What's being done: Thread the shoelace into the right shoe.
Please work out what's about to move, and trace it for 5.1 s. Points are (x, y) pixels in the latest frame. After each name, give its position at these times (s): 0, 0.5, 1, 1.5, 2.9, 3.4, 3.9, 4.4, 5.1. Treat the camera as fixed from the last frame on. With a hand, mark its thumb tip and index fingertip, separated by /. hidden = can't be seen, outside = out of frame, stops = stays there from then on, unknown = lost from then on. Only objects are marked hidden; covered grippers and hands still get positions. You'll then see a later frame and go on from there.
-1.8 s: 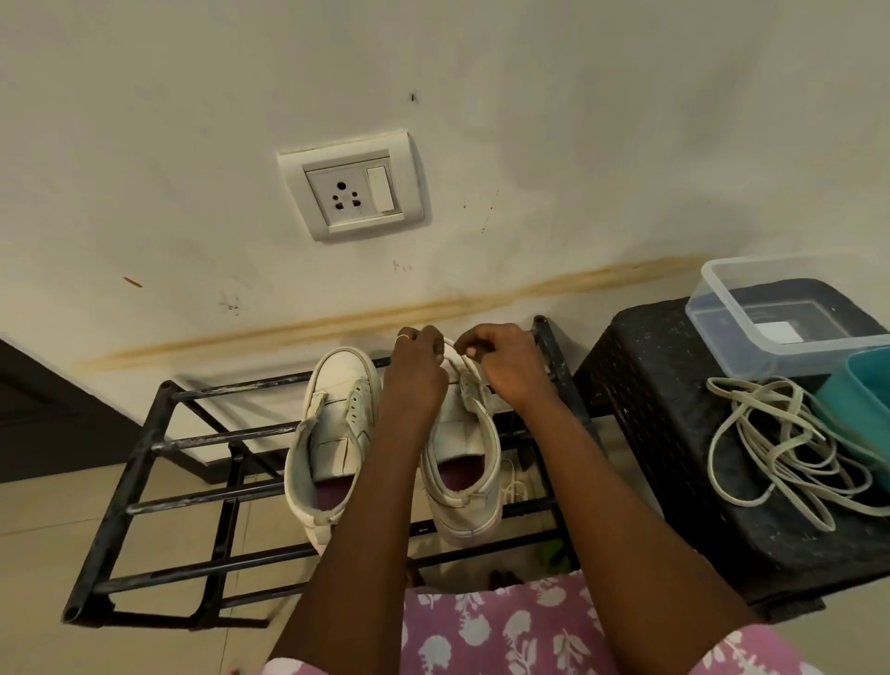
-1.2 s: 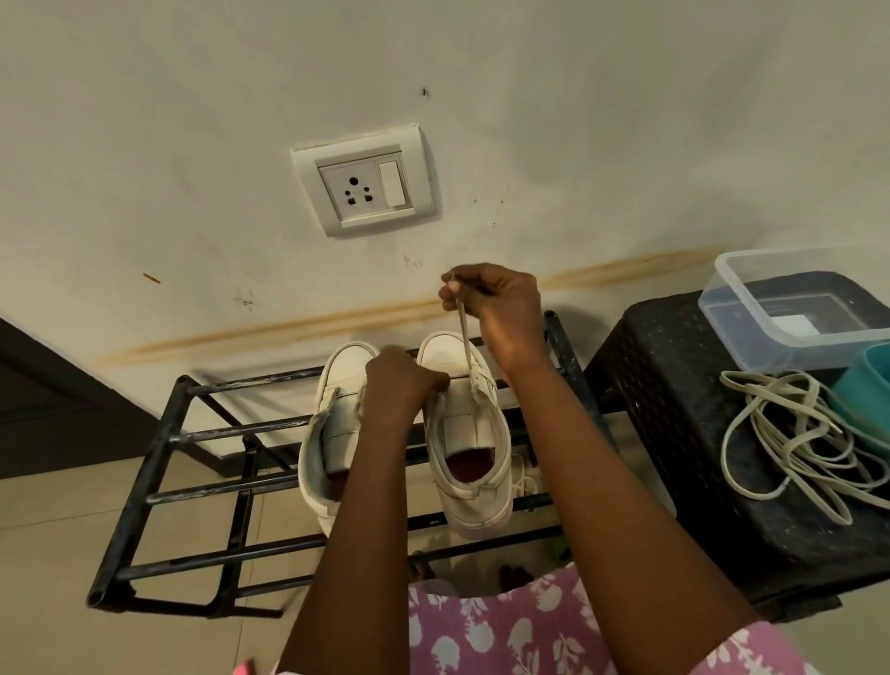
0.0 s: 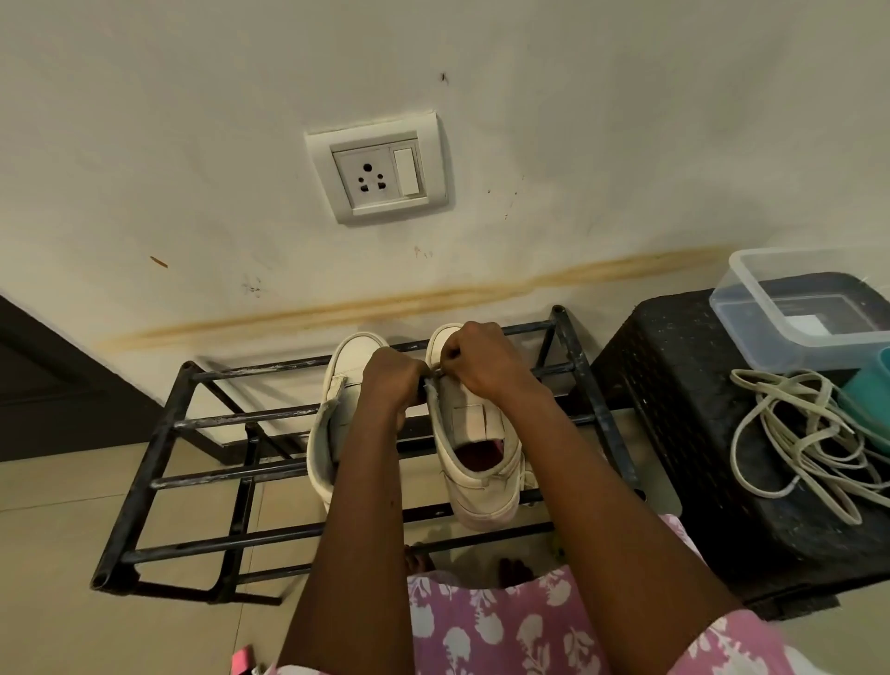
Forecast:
white shoelace: (437, 370) (436, 369) (425, 358) (401, 352) (418, 321) (409, 349) (432, 361) (421, 351) (379, 286)
left hand: (425, 378)/(424, 377) (428, 369)/(424, 375) (394, 347)/(405, 333) (329, 308)/(339, 301) (405, 294)/(407, 296) (392, 246)/(363, 213) (432, 360)/(428, 352) (409, 332)/(410, 347) (315, 211)/(328, 214)
right hand: (446, 358)/(445, 362) (447, 360)/(443, 362) (500, 346)/(468, 345) (493, 358)/(463, 352) (502, 354)/(471, 351) stops

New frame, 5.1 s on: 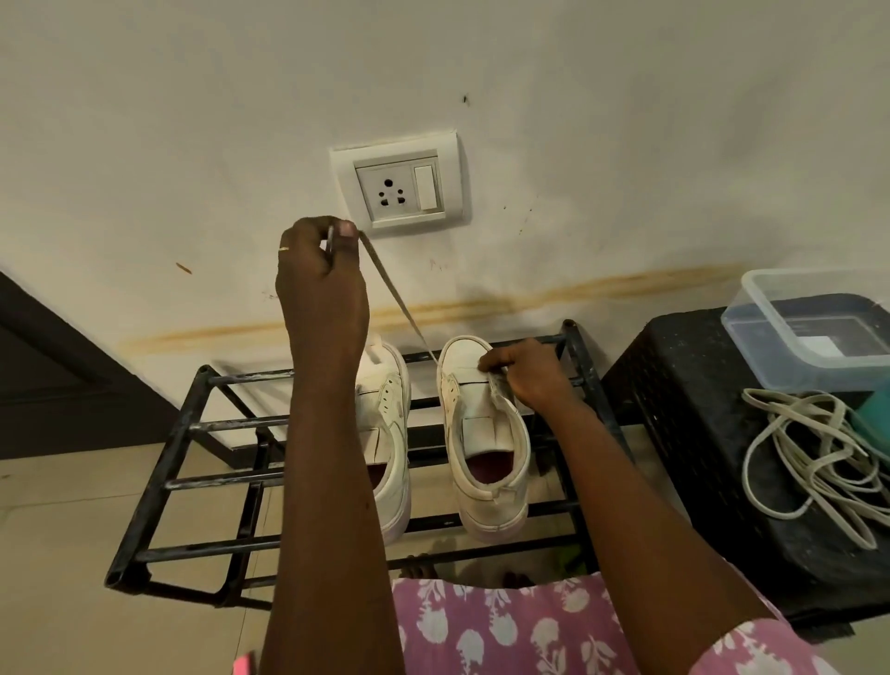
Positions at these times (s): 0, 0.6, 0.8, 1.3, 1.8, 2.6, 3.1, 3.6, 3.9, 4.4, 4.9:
white shoelace: (398, 296) (453, 376) (444, 375) (439, 366) (433, 363) (484, 370) (494, 366) (514, 345) (516, 318) (561, 81) outside
left hand: (339, 224)/(351, 226) (451, 374)/(450, 368) (444, 378)/(439, 374) (416, 344)/(423, 346) (403, 328)/(406, 328) (419, 323)/(424, 322) (416, 323)/(426, 320) (426, 312)/(435, 312) (377, 156)/(412, 197) outside unknown
right hand: (513, 365)/(483, 363) (514, 366)/(484, 364) (513, 365)/(482, 362) (523, 363)/(512, 356) (510, 385)/(504, 386) (485, 363)/(485, 385) (503, 344)/(502, 345) (534, 308)/(534, 305) (547, 242)/(544, 240) outside unknown

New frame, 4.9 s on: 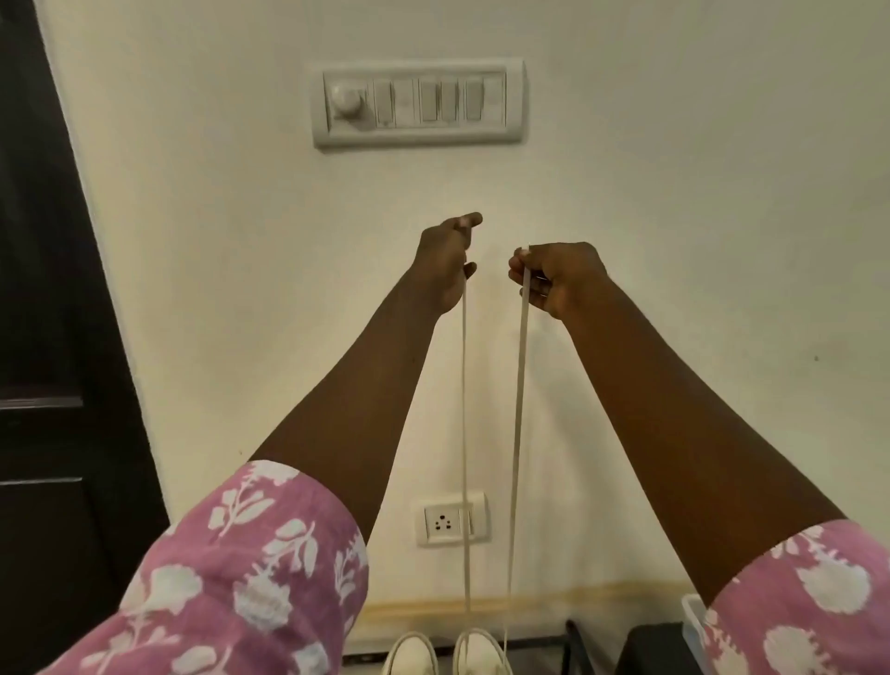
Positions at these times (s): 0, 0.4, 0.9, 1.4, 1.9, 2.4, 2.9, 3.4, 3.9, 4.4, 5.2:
white shoelace: (517, 431) (504, 403) (496, 393) (503, 426) (463, 446) (465, 481) (446, 506) (524, 459) (503, 538) (511, 564) (488, 405)
left hand: (464, 229)/(485, 222) (478, 221)/(473, 218) (453, 215)/(451, 210) (463, 239)/(460, 237) (473, 272)/(477, 280) (480, 312)/(472, 318) (484, 333)/(457, 325) (461, 569)/(466, 581) outside (454, 666)/outside (452, 549)/(467, 543)
right hand: (519, 260)/(516, 254) (495, 207)/(493, 206) (460, 217)/(462, 220) (475, 247)/(465, 253) (483, 277)/(471, 269) (479, 313)/(470, 307) (480, 344)/(474, 338) (557, 302)/(544, 291) (512, 427)/(500, 414) (515, 455)/(505, 450) (536, 219)/(519, 214)

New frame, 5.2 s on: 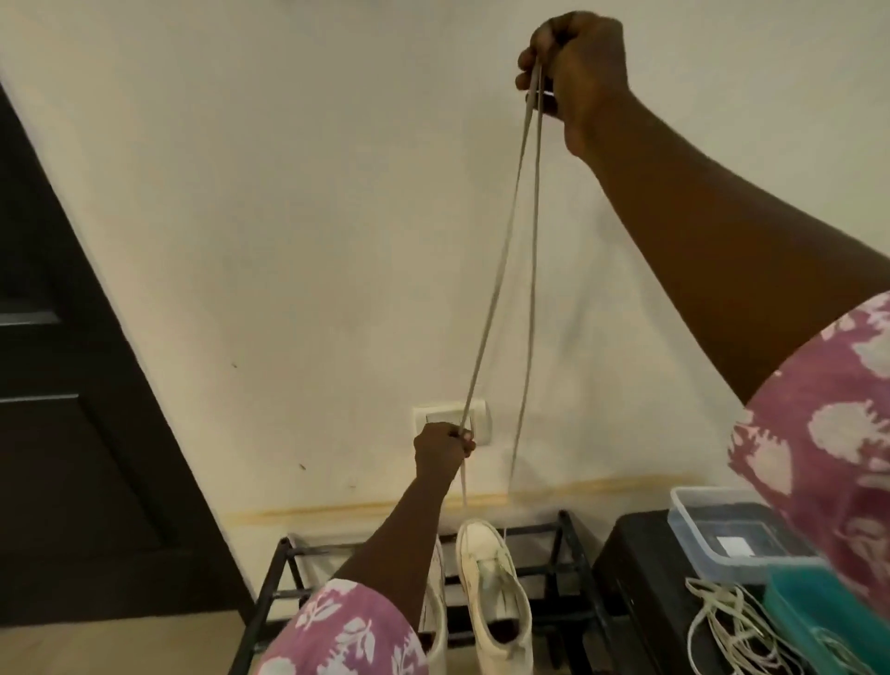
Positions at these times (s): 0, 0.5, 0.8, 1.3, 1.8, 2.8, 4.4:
white shoelace: (494, 306) (495, 295) (492, 290) (484, 289) (485, 287) (453, 418) hidden
left hand: (454, 450)/(470, 445) (488, 141)/(505, 135) (506, 34)/(503, 48) (484, 43)/(490, 36) (494, 28)/(493, 16) (452, 289)/(461, 282) unknown
right hand: (558, 71)/(539, 60) (517, 22)/outside (517, 30)/(503, 11) (518, 17)/outside (518, 14)/outside (493, 300)/(494, 292) unknown

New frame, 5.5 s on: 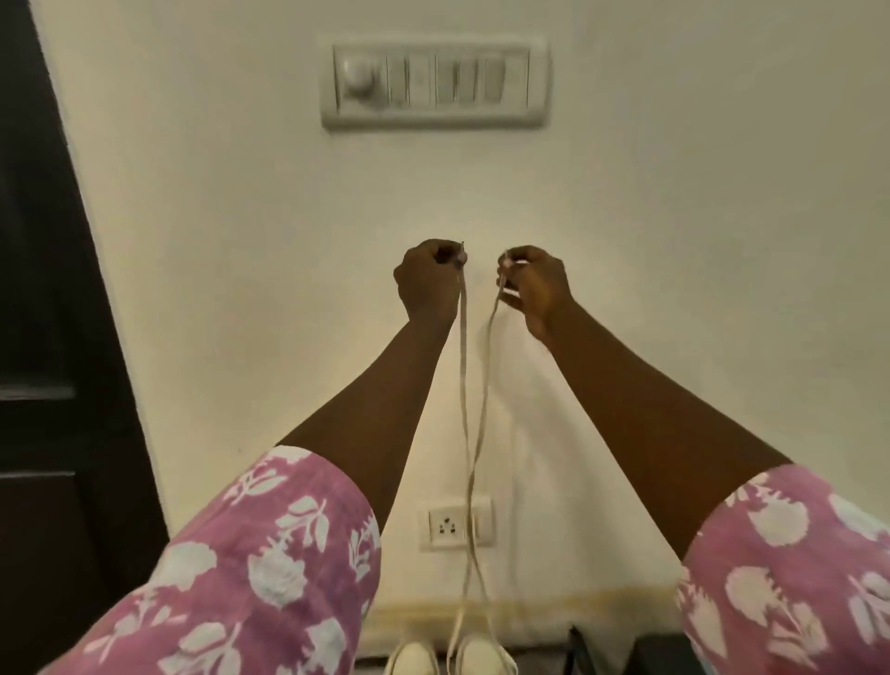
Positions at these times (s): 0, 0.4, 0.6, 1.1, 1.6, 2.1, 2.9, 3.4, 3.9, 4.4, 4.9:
white shoelace: (473, 459) (498, 368) (494, 375) (494, 380) (493, 395) (453, 523) outside outside outside (441, 648) outside
white sneaker: (481, 657) (481, 657) (481, 657) (481, 657) (481, 657) (481, 657) (481, 657) (481, 657) (481, 657) (481, 657) outside
left hand: (455, 259)/(465, 252) (497, 173)/(499, 155) (500, 180)/(499, 171) (490, 197)/(498, 183) (488, 206)/(498, 190) (399, 269)/(402, 266) (446, 612)/(447, 595) outside (439, 641)/(456, 641) (402, 595)/(413, 589) outside
right hand: (506, 276)/(497, 264) (507, 157)/(509, 140) (509, 183)/(511, 166) (499, 201)/(516, 189) (503, 212)/(517, 201) (612, 293)/(586, 280) (505, 650)/(496, 646) (494, 663)/(488, 664) outside/(483, 672) (495, 671)/(484, 671) (499, 672)/(486, 664)

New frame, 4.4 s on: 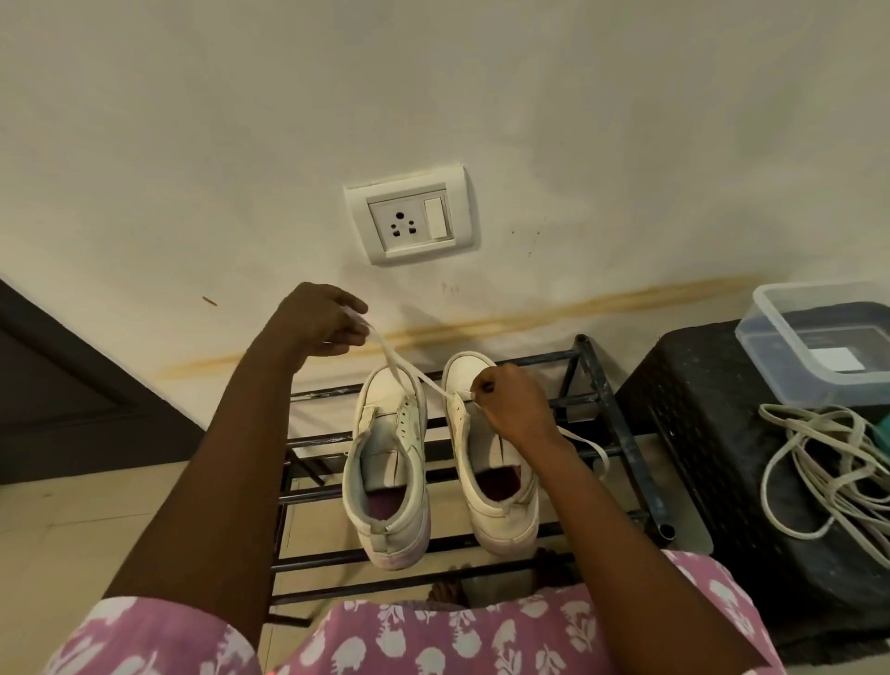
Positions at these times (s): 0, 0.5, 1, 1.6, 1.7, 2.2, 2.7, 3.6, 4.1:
white shoelace: (414, 373) (470, 399) (454, 402) (451, 402) (449, 403) (463, 400) (446, 403) (437, 406) (433, 403)
left hand: (352, 323)/(367, 315) (483, 409)/(449, 408) (432, 402)/(424, 406) (434, 404)/(427, 407) (438, 405)/(434, 410) (428, 397)/(436, 403) (422, 370)/(423, 369) (398, 375)/(404, 348) (369, 397)/(376, 395)
right hand: (483, 387)/(472, 388) (488, 388)/(474, 382) (466, 392)/(455, 389) (463, 397)/(457, 398) (462, 396)/(456, 394) (497, 384)/(476, 372) (493, 390)/(505, 399) (506, 418)/(516, 406) (507, 416)/(518, 406)

